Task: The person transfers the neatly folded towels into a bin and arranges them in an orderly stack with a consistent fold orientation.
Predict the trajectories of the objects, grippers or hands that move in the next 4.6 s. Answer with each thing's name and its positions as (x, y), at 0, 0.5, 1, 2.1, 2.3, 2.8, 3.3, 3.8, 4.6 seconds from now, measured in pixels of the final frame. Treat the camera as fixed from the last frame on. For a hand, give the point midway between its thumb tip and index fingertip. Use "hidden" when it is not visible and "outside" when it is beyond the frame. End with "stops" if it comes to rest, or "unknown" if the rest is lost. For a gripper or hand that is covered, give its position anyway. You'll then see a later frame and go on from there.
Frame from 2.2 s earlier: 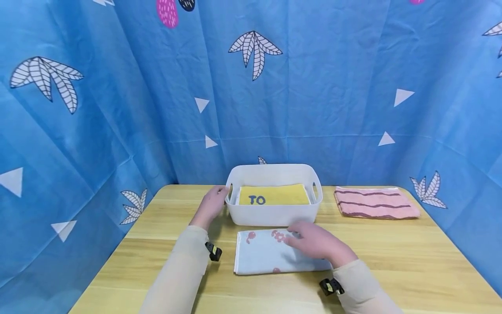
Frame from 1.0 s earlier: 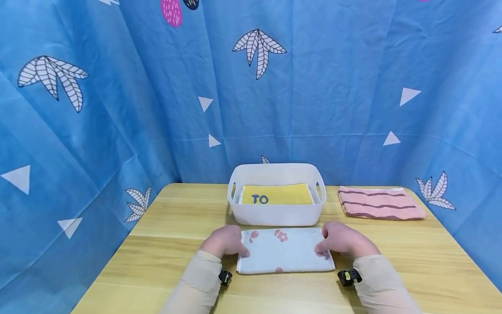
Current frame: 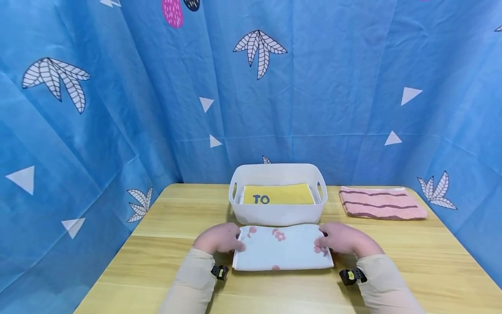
white towel with pink flowers: (282, 248) (279, 238) (278, 225) (277, 186) (276, 182) (277, 183) (278, 195) stops
left hand: (237, 249) (234, 237) (234, 219) (235, 184) (235, 179) (239, 181) (240, 184) (232, 178) (230, 182)
right hand: (315, 245) (314, 235) (314, 222) (312, 185) stops

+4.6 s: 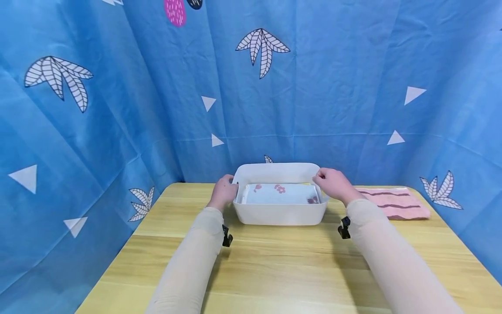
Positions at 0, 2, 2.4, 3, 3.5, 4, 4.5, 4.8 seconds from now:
pink striped towel: (386, 203) (380, 209) (371, 220) (358, 237) (333, 251) (297, 252) (290, 252) (291, 252)
right hand: (315, 181) (358, 209) unknown

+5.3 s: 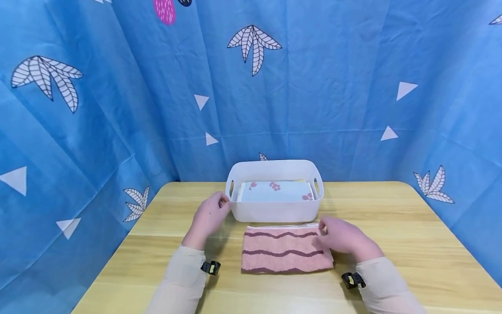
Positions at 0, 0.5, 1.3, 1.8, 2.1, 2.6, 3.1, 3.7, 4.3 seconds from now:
pink striped towel: (285, 249) (285, 249) (285, 249) (284, 246) (282, 237) (279, 220) (277, 209) (274, 185) (273, 179)
left hand: (227, 203) (239, 243) (242, 255) (239, 247) (235, 239) (230, 225) (233, 211) (234, 186) (237, 176)
right hand: (314, 239) (319, 246) (317, 249) (314, 244) (311, 234) (312, 215) (311, 201) (305, 181) (300, 172)

